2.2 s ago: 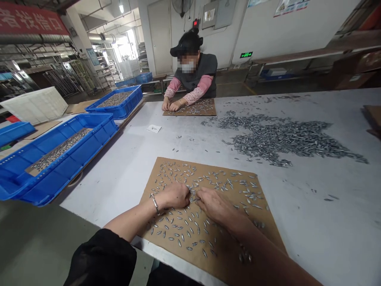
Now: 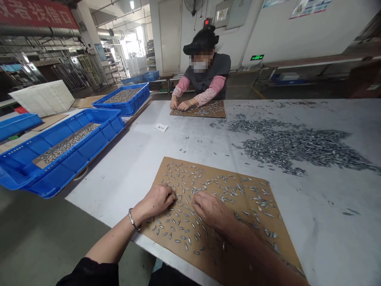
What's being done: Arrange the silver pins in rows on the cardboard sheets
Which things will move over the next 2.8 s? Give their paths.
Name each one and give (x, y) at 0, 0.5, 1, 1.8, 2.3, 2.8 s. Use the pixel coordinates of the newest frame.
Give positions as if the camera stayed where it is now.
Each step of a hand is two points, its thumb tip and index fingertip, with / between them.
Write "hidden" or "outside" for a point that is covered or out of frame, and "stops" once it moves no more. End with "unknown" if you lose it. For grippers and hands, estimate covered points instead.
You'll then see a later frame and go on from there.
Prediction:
left hand: (172, 195)/(173, 204) (189, 189)/(187, 193) (188, 190)/(188, 192) (185, 190)/(186, 193) (188, 166)/(187, 171) (179, 161)/(180, 162)
right hand: (196, 201)/(197, 208) (202, 190)/(202, 195) (200, 194)/(201, 200) (204, 170)/(203, 172) (207, 172)/(207, 177) (195, 163)/(194, 167)

